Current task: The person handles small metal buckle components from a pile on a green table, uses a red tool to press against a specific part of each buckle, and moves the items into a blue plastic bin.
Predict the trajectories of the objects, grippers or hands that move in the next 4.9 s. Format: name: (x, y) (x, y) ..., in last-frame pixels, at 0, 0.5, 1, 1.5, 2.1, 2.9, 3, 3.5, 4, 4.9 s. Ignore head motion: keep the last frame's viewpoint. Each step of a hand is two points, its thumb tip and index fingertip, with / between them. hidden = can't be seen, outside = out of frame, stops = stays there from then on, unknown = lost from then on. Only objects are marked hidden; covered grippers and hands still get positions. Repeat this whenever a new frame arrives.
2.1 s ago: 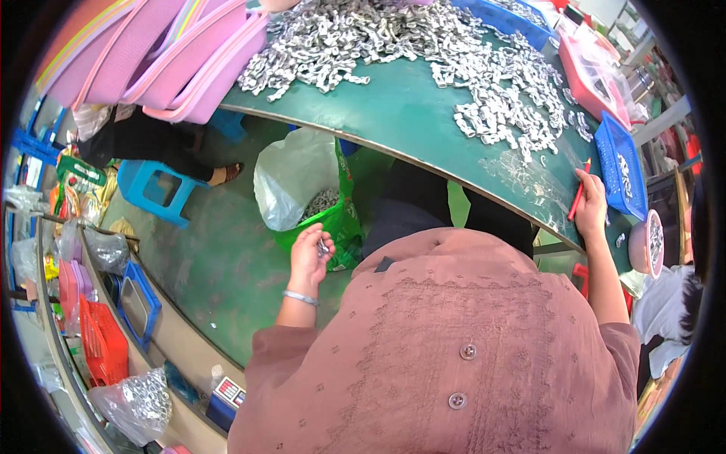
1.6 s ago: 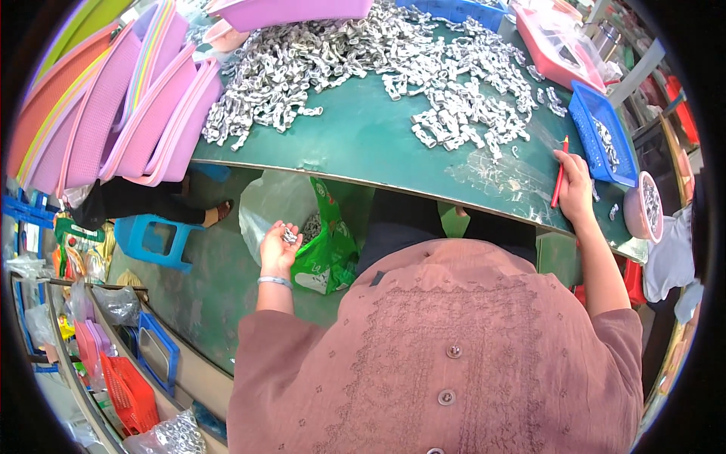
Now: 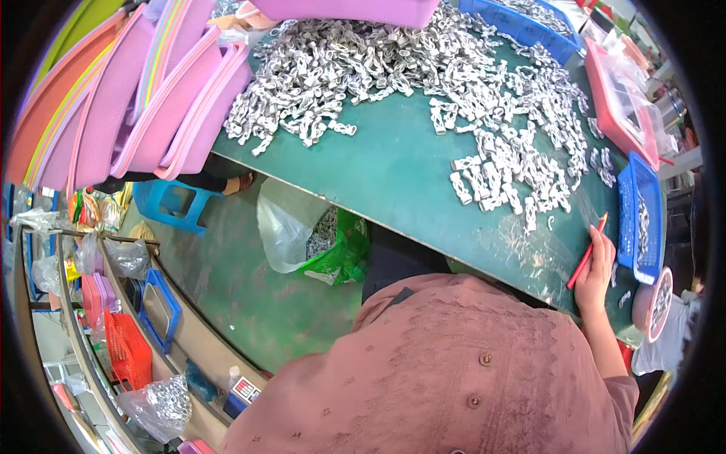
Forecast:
silver metal buckle: (343, 128) (343, 128) (343, 128) (343, 128) (343, 128) (343, 128) (348, 131) (487, 163) (550, 194) (567, 204)
left hand: (344, 326)/(348, 329) (352, 320)/(357, 324) (350, 306)/(353, 312) (351, 307)/(355, 313) (353, 310)/(357, 318) (338, 141)/(348, 118) (338, 139)/(349, 123) (480, 174)/(480, 161) (535, 184)/(537, 177) (553, 219)/(568, 182)
right hand: (594, 256)/(595, 228) (588, 268)/(591, 239) (589, 254)/(591, 225) (587, 264)/(589, 235) (586, 269)/(590, 238) (596, 246)/(593, 212) (596, 243)/(593, 211) (541, 220)/(541, 193) (557, 222)/(561, 181) (556, 227)/(563, 192)

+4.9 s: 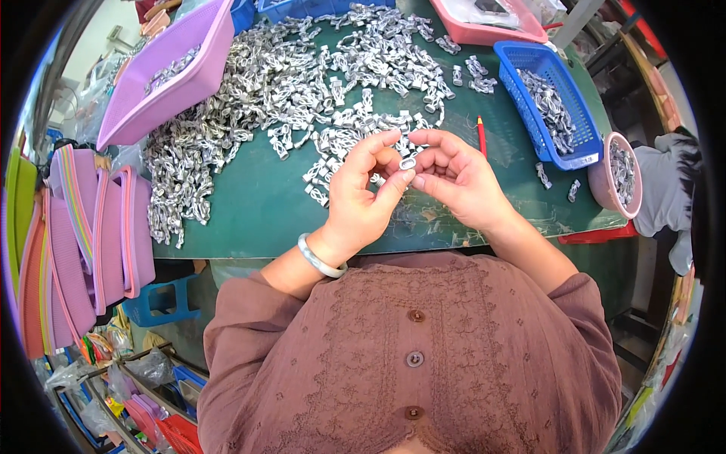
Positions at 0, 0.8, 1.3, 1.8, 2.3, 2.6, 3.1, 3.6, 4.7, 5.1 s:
silver metal buckle: (406, 155) (479, 147) hidden hidden hidden hidden hidden hidden hidden hidden
pile of silver metal buckles: (289, 100) (289, 100) (289, 100) (289, 100) (289, 100) (289, 100) (289, 100) (289, 100) (289, 100) (302, 108)
left hand: (406, 175)/(397, 134) (354, 192)/(349, 165) (291, 224)/(280, 208) (293, 224)/(270, 197) (283, 223)/(261, 194) (281, 223)/(256, 195) (289, 222)/(264, 194) (303, 215)/(281, 190) (316, 228)/(293, 197) (308, 224)/(285, 196)
right hand: (417, 180)/(410, 141) (476, 167)/(476, 136) (639, 181)/(640, 174) (566, 202)/(571, 193) (521, 224)/(529, 200) (518, 231)/(524, 204) (523, 222)/(531, 195) (538, 195)/(542, 184) (527, 187)/(535, 157) (363, 86)/(356, 61)

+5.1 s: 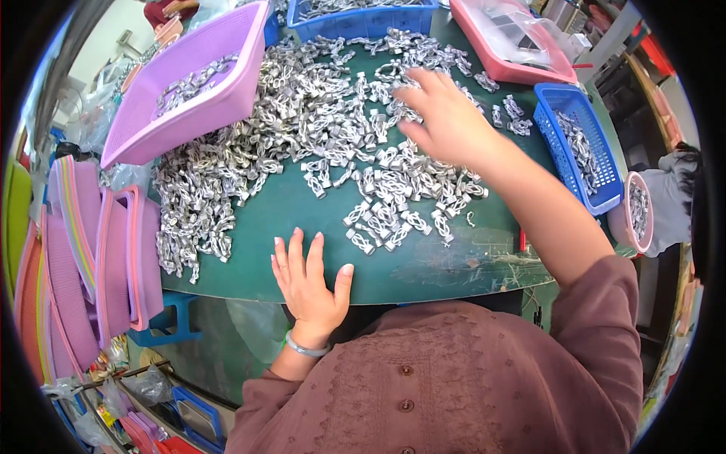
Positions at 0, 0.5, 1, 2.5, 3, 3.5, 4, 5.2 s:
pile of silver metal buckles: (329, 136) (326, 132) (325, 145) (313, 162) (306, 165) (303, 172) (300, 172) (309, 177)
left hand: (344, 267)/(320, 237) (348, 266)/(320, 237) (347, 270)/(321, 240) (333, 259)/(301, 229) (229, 180)/(193, 178) (235, 187)/(199, 181) (233, 189)/(202, 184) (261, 220)/(255, 214)
right hand: (408, 123)/(403, 95) (378, 112)/(384, 85) (386, 56)/(391, 37) (339, 165)/(317, 126) (292, 150)/(280, 103) (331, 160)/(314, 146) (288, 193)/(268, 177) (381, 193)/(360, 175)

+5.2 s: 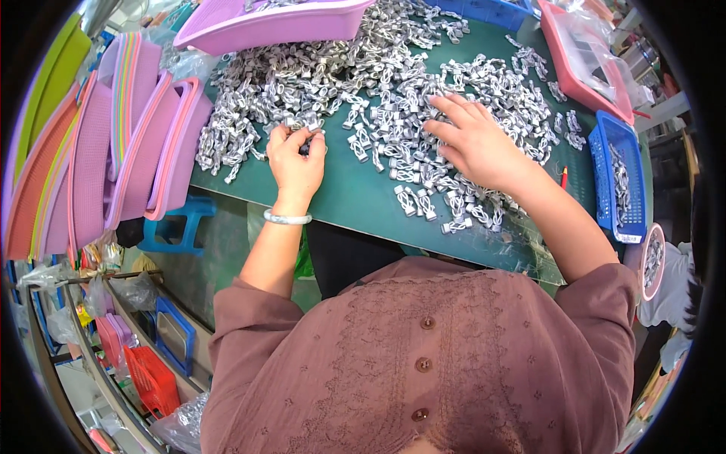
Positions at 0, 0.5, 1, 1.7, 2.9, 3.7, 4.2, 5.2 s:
silver metal buckle: hidden hidden hidden (453, 128) (485, 160) (492, 172) (494, 176) (519, 188)
left hand: (320, 139)/(315, 132) (369, 155)/(369, 146) (347, 95)/(361, 83) (454, 140)/(449, 126) (482, 158)/(486, 150) (480, 163)/(490, 157) (488, 174)/(495, 155) (485, 182)/(491, 166)
right hand: (445, 147)/(432, 125) (450, 164)/(434, 140) (479, 194)/(475, 174) unknown

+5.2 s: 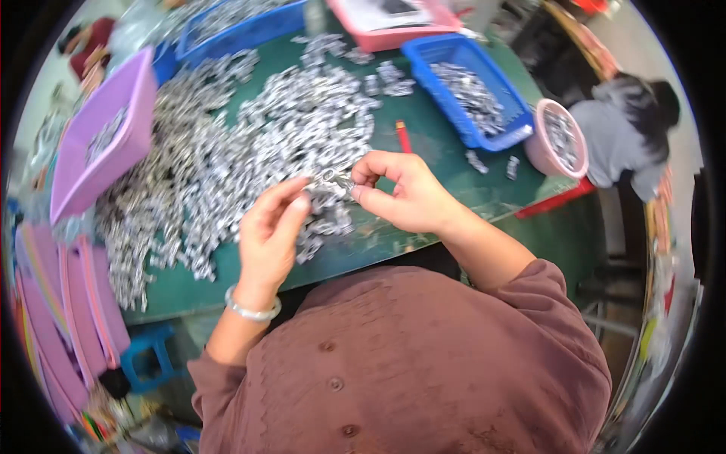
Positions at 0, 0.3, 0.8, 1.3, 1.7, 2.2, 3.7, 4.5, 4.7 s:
silver metal buckle: (343, 183) (561, 114) (559, 120) (554, 121) (552, 122) (544, 123) (297, 38) stops
silver metal buckle: hidden hidden hidden hidden hidden hidden hidden (291, 134) (275, 157)
left hand: (305, 200)/(308, 180) (295, 207)/(300, 192) (290, 214)/(296, 200) (290, 216)/(295, 203) (289, 216)/(295, 202) (291, 217)/(295, 204) (291, 266)/(286, 251) (280, 260)/(277, 249) (260, 225)/(276, 200)
right hand: (363, 193)/(365, 187) (567, 127)/(570, 129) (566, 132)/(562, 132) (560, 133)/(558, 137) (559, 135)/(554, 140) (552, 135)/(547, 136) (294, 31)/(296, 32) (303, 133)/(301, 126) (289, 160)/(290, 157)

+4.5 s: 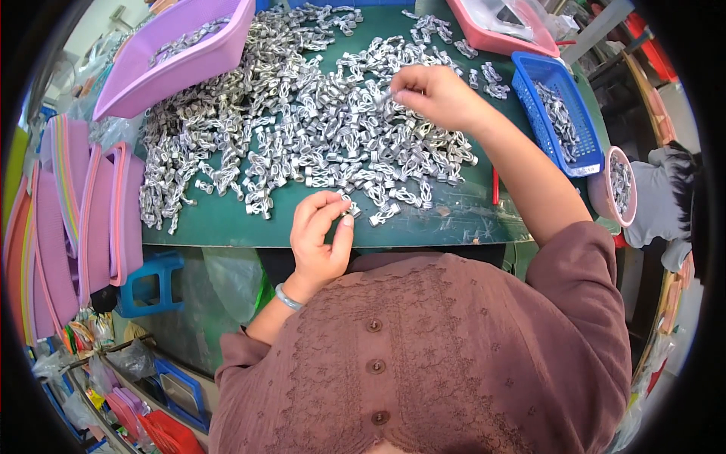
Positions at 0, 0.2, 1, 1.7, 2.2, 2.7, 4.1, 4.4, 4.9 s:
silver metal buckle: (387, 98) (375, 112) (211, 155) hidden hidden hidden hidden hidden hidden
purple plastic basket with a few buckles: (179, 53) (179, 53) (179, 53) (182, 55) (164, 64) (158, 70) (151, 83) stops
pile of silver metal buckles: (301, 125) (301, 125) (301, 125) (301, 125) (301, 125) (301, 125) (283, 124) (277, 128) (268, 132)
left hand: (345, 218)/(346, 206) (344, 174)/(361, 155) (220, 148)/(212, 128) (198, 81)/(187, 46) (165, 62)/(154, 55) (160, 71)/(144, 50) (216, 193)/(193, 185) (244, 196)/(219, 186) (223, 206)/(207, 190)
right hand: (400, 100)/(398, 93) (389, 120)/(389, 117) (433, 123)/(432, 120) (432, 142)/(427, 125) (434, 150)/(428, 131) (396, 169)/(382, 140) (427, 183)/(410, 143) (423, 186)/(404, 147) (423, 189)/(404, 147)

